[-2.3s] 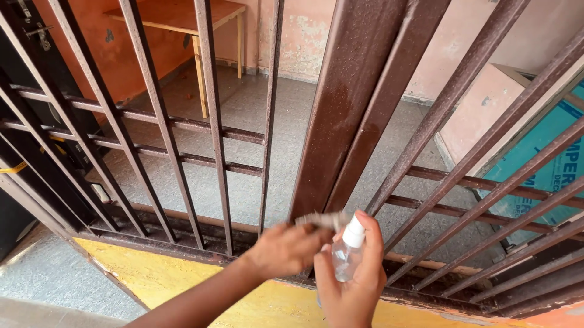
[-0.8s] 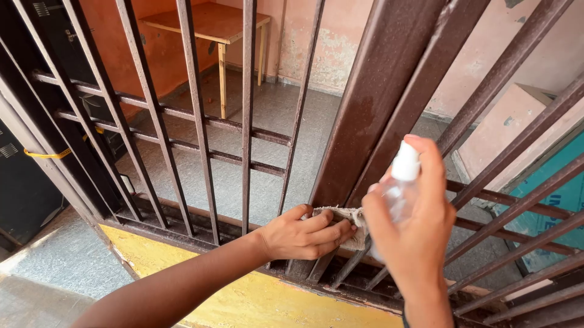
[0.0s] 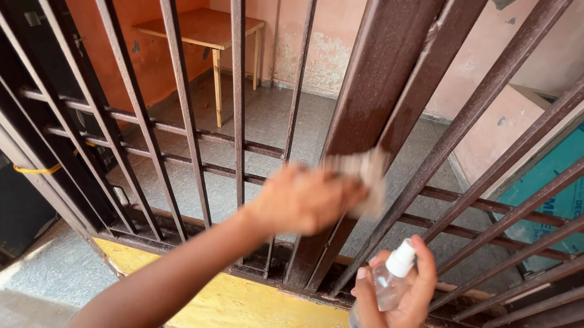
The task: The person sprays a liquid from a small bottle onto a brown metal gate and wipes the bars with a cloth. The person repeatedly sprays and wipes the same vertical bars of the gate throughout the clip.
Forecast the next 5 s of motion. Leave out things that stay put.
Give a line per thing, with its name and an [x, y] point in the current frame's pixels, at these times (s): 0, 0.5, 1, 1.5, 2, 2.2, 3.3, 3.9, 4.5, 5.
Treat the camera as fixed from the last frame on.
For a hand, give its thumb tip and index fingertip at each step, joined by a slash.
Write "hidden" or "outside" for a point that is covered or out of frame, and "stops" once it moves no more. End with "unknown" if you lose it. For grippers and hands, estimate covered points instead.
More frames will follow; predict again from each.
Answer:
small clear spray bottle with white nozzle: [387, 286] [378, 291] [372, 291] [383, 276] [376, 250] [383, 258] [380, 267] [361, 267] [385, 287] [389, 292]
small beige cloth: [360, 179] [352, 235] [342, 234] [353, 216] [331, 241] [363, 190] [349, 172] [319, 254] [338, 237] [364, 160]
left hand: [345, 195]/[370, 189] [344, 238]/[353, 233] [333, 244]/[346, 241] [341, 232]/[360, 223] [324, 256]/[336, 253] [350, 204]/[371, 196] [334, 192]/[351, 179] [307, 264]/[314, 257] [329, 249]/[341, 239] [338, 182]/[360, 170]
right hand: [361, 270]/[417, 235] [357, 276]/[413, 248] [349, 278]/[406, 250] [359, 261]/[420, 228] [358, 234]/[398, 204] [362, 242]/[411, 212] [358, 254]/[409, 222] [347, 256]/[383, 222] [365, 271]/[423, 241] [367, 277]/[423, 248]

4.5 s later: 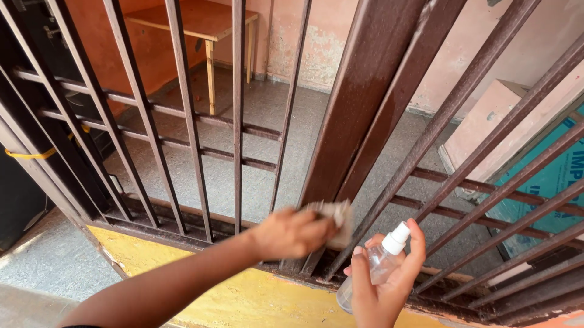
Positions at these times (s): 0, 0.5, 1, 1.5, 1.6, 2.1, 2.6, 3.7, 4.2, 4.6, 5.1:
small clear spray bottle with white nozzle: [376, 265] [380, 270] [377, 268] [372, 252] [358, 234] [378, 233] [378, 243] [380, 241] [375, 247] [373, 253] [366, 250]
small beige cloth: [332, 221] [356, 145] [341, 189] [319, 235] [316, 240] [343, 141] [338, 198] [349, 136] [345, 183] [351, 145] [331, 242]
left hand: [323, 233]/[335, 223] [332, 167]/[353, 154] [330, 203]/[346, 190] [309, 247]/[326, 236] [304, 251]/[321, 241] [322, 169]/[338, 145] [331, 208]/[346, 198] [327, 157]/[346, 141] [335, 190]/[348, 186] [339, 162]/[354, 146] [332, 243]/[339, 230]
right hand: [358, 251]/[411, 222] [359, 257]/[412, 228] [357, 255]/[407, 228] [352, 242]/[398, 211] [343, 226]/[376, 191] [358, 221]/[403, 185] [359, 232]/[406, 198] [360, 230]/[403, 195] [355, 237]/[396, 202] [354, 242]/[393, 207] [367, 252]/[397, 205]

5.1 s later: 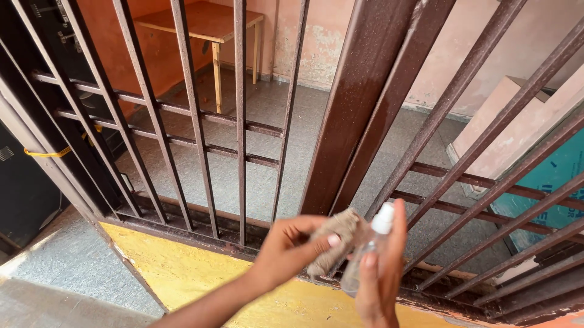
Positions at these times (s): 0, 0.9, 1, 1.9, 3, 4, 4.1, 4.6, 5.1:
small clear spray bottle with white nozzle: [369, 249] [328, 260] [316, 260] [279, 269] [281, 251] [279, 258] [280, 259] [271, 263] [280, 252]
small beige cloth: [334, 241] [343, 249] [362, 248] [381, 196] [353, 141] [335, 238] [336, 220] [328, 232] [323, 179]
left hand: [335, 241]/[342, 229] [322, 253]/[335, 242] [328, 256]/[334, 247] [279, 237]/[294, 201] [315, 249]/[295, 201] [297, 258]/[304, 195] [299, 258]/[302, 195] [289, 264]/[299, 205] [306, 249]/[298, 192]
right hand: [370, 251]/[401, 204] [367, 248]/[359, 211] [392, 246]/[377, 215] [371, 187]/[390, 175] [341, 152]/[341, 139] [318, 253]/[311, 244] [319, 230]/[324, 232] [307, 247]/[302, 236] [318, 194]/[313, 190]

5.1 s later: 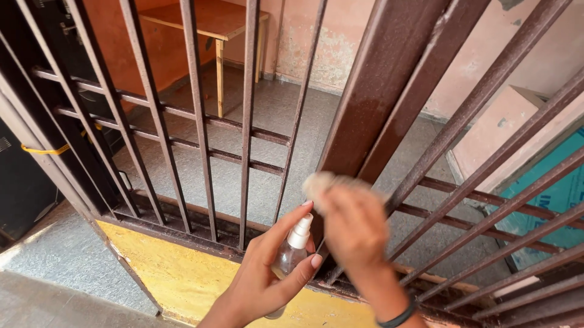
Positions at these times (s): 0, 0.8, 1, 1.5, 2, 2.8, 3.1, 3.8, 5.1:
small clear spray bottle with white nozzle: [289, 261] [276, 269] [275, 269] [283, 260] [293, 259] [277, 257] [275, 260] [289, 252] [287, 262]
small beige cloth: [334, 188] [347, 201] [346, 206] [344, 195] [385, 173] [349, 174] [346, 179] [364, 174] [346, 208]
left hand: [317, 259]/[309, 201] [297, 253]/[298, 196] [296, 252]/[295, 195] [310, 248]/[308, 194] [334, 264]/[321, 207] [308, 249]/[290, 200] [309, 254]/[295, 211] [316, 244]/[304, 204] [314, 251]/[302, 213]
right hand: [329, 203]/[324, 198] [332, 209]/[328, 200] [335, 215]/[330, 205] [332, 205]/[328, 197] [370, 183]/[374, 182] [334, 188]/[332, 182] [327, 196]/[324, 188] [354, 183]/[351, 179] [341, 210]/[336, 202]

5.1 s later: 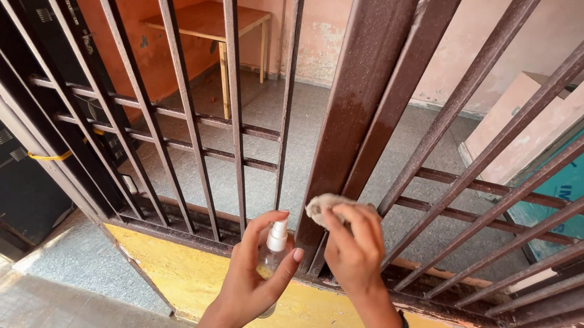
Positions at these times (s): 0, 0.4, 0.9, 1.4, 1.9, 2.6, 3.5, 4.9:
small clear spray bottle with white nozzle: [272, 265] [270, 262] [273, 263] [279, 259] [292, 250] [298, 259] [285, 242] [262, 248]
small beige cloth: [332, 208] [334, 197] [330, 189] [317, 184] [347, 205] [358, 178] [344, 183] [325, 215]
left hand: [300, 253]/[287, 215] [299, 252]/[286, 212] [303, 256]/[291, 217] [306, 248]/[294, 207] [326, 235]/[314, 196] [337, 257]/[311, 207] [313, 236]/[294, 185] [294, 248]/[282, 193]
right hand: [327, 210]/[322, 202] [315, 203]/[309, 197] [320, 196]/[310, 186] [299, 205]/[291, 189] [336, 214]/[331, 209] [356, 192]/[350, 184] [325, 193]/[323, 185] [309, 222]/[306, 211]

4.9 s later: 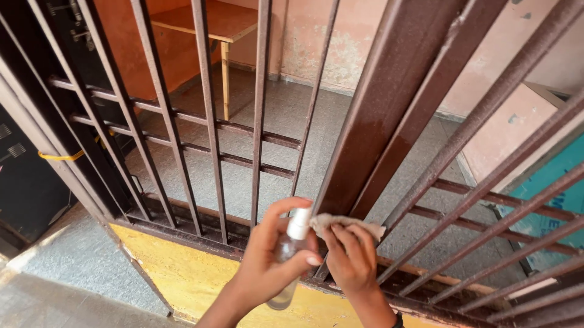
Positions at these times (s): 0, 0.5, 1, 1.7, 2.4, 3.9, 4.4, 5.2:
small clear spray bottle with white nozzle: [288, 257] [280, 268] [285, 289] [280, 302] [283, 289] [323, 217] [329, 213] [324, 224]
small beige cloth: [345, 225] [348, 212] [357, 220] [366, 165] [330, 235] [371, 191] [385, 159] [362, 219]
left hand: [321, 259]/[308, 202] [313, 283]/[299, 218] outside/[309, 243] outside/[302, 257] [320, 326]/[305, 247] [335, 174]/[354, 166] [343, 177]/[350, 168] [329, 182]/[342, 162]
right hand: [328, 231]/[326, 220] [329, 219]/[328, 209] [360, 230]/[353, 220] [365, 180]/[356, 172] [317, 239]/[311, 229] [367, 203]/[358, 195] [375, 174]/[370, 166] [350, 225]/[350, 224]

